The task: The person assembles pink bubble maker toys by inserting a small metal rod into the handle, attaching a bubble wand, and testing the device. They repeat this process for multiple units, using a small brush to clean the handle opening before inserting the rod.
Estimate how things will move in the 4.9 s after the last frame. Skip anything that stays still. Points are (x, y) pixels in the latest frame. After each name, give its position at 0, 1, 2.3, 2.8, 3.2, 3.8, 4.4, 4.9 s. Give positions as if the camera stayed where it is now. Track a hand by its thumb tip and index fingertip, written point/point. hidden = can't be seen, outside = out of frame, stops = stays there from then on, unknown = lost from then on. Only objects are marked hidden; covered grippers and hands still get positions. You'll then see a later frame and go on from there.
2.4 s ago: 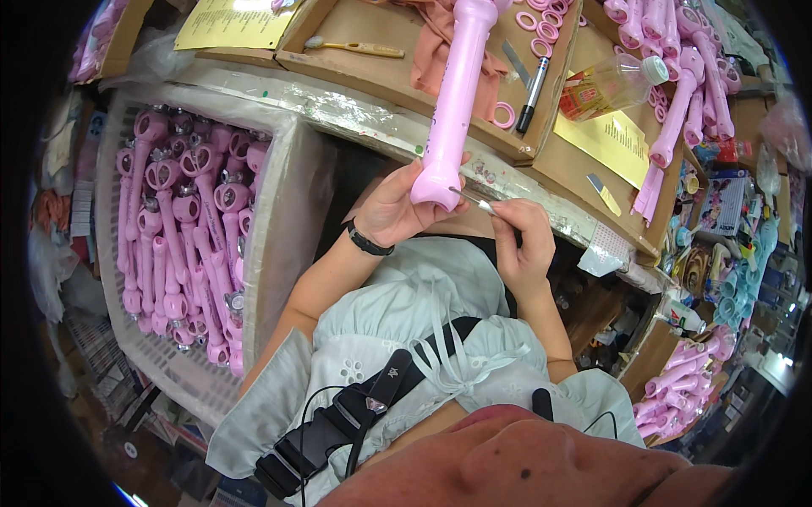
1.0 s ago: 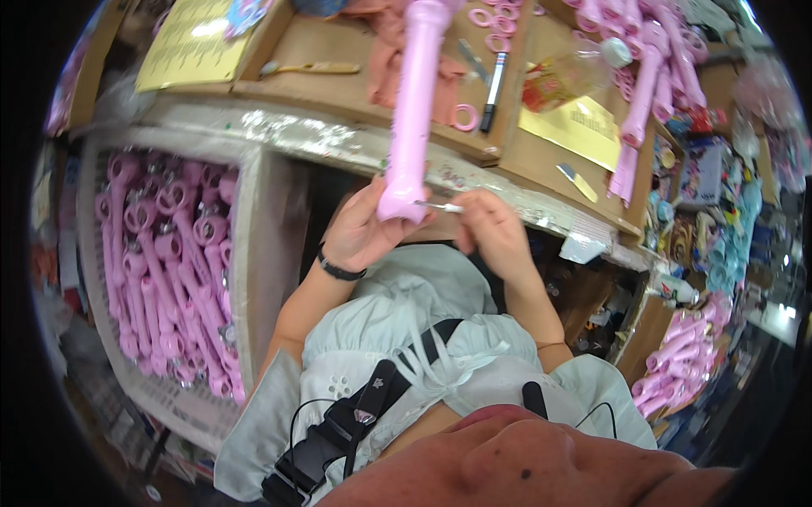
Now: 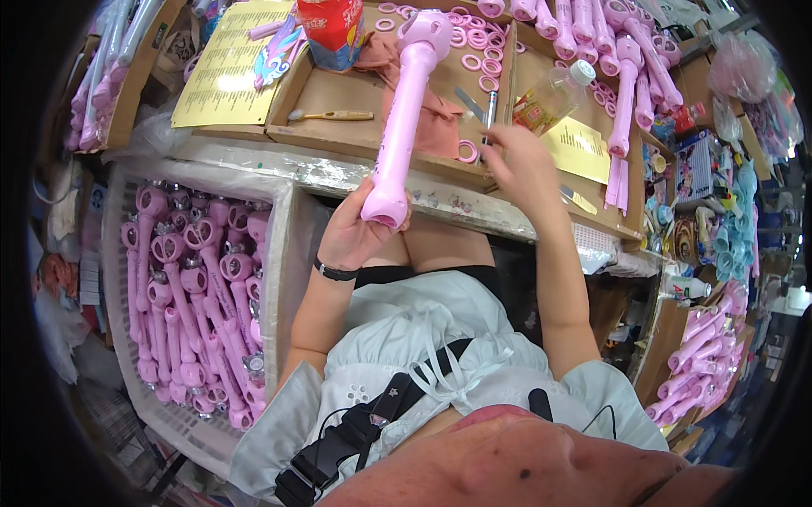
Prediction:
pink bubble wand with silver crown: (405, 114) (408, 112) (408, 131) (395, 119) (387, 128) (391, 114) (401, 144) (399, 152)
salmon-orange cloth: (414, 101) (425, 176) (427, 217) (418, 174) (458, 108) (415, 188) (449, 108) (449, 108)
left hand: (360, 180)/(399, 175) (376, 192)/(406, 167) (374, 193)/(427, 185) (369, 191)/(418, 185) (356, 191)/(414, 178) (367, 182)/(404, 165) (388, 227)/(421, 195) (383, 247)/(424, 208)
right hand: (489, 148)/(493, 137) (388, 212)/(389, 202) (407, 233)/(404, 223) (403, 127)/(402, 131) (508, 65)/(501, 64) (419, 132)/(417, 122) (469, 209)/(467, 199) (429, 203)/(419, 186)

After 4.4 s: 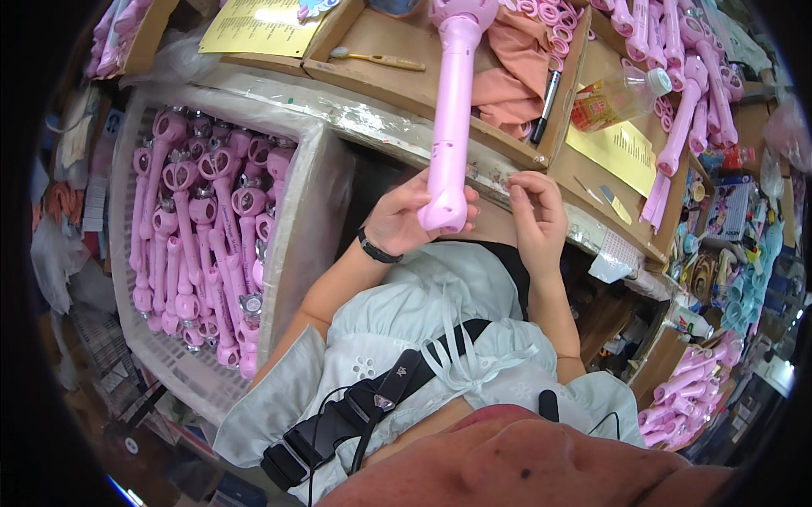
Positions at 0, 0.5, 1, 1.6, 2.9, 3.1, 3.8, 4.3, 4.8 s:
pink bubble wand with silver crown: (453, 104) (449, 111) (454, 117) (450, 125) (454, 126) (454, 125) (453, 125) (453, 115) (454, 126)
thin metal tool with white band: (589, 190) (589, 190) (589, 190) (589, 190) (475, 210) (473, 209) (587, 188) stops
left hand: (422, 190)/(463, 162) (412, 211)/(463, 176) (431, 217)/(466, 178) (424, 193)/(462, 173) (428, 183)/(459, 182) (424, 180)/(467, 174) (424, 182)/(465, 174) (415, 181)/(460, 173) (408, 210)/(449, 203)
right hand: (511, 189)/(511, 178) (471, 173)/(462, 152) (465, 197)/(465, 148) (618, 196)/(626, 187) (478, 212)/(488, 204) (475, 212)/(485, 203) (618, 183)/(623, 178) (489, 212)/(470, 202) (453, 143)/(481, 88)

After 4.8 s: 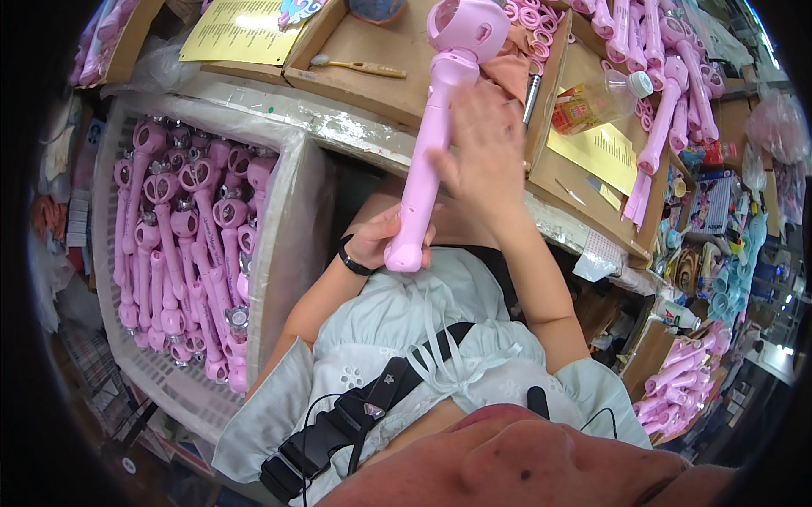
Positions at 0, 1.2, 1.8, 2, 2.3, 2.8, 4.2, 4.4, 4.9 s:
pink bubble wand with silver crown: (435, 133) (427, 146) (447, 165) (449, 173) (447, 175) (461, 164) (360, 140) (366, 145) (398, 168)
thin metal tool with white band: (571, 191) (571, 191) (571, 191) (571, 191) (571, 191) (571, 191) (571, 191) (571, 191) (586, 205)
left hand: (391, 218)/(432, 210) (445, 163)/(438, 123) (402, 121)/(378, 72) (414, 121)/(357, 66) (416, 125)/(357, 72) (391, 128)/(342, 74) (312, 147)/(358, 103) (346, 129)/(359, 104) (377, 114)/(415, 109)
right hand: (435, 150)/(463, 94) (425, 225)/(449, 188) (455, 260)/(453, 222) (470, 268)/(457, 240) (472, 270)/(454, 241) (472, 254)/(463, 223) (524, 199)/(523, 186) (576, 172)/(576, 185) (589, 204)/(588, 197)

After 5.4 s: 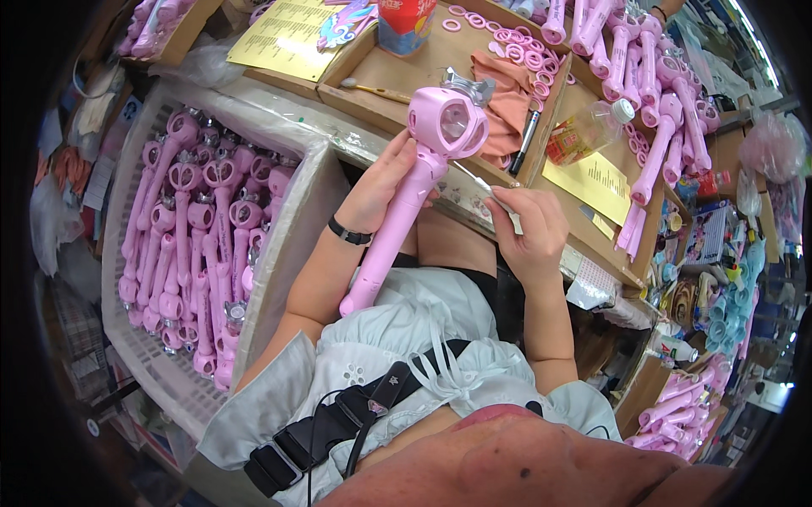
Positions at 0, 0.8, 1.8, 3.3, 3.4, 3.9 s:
pink bubble wand with silver crown: (414, 190) (419, 188) (432, 183) stops
thin metal tool with white band: (478, 180) (486, 185) (480, 194) (479, 210) (480, 218) (468, 234)
left hand: (408, 141)/(430, 133) (442, 182)/(420, 127) (445, 200)/(422, 131) (423, 220)/(408, 137) (424, 224)/(410, 143) (402, 210)/(401, 141)
right hand: (492, 201)/(502, 193) (490, 198)/(500, 191) (499, 188)/(485, 209) (488, 212)/(477, 210) (488, 211)/(473, 217) (470, 232)/(471, 250)

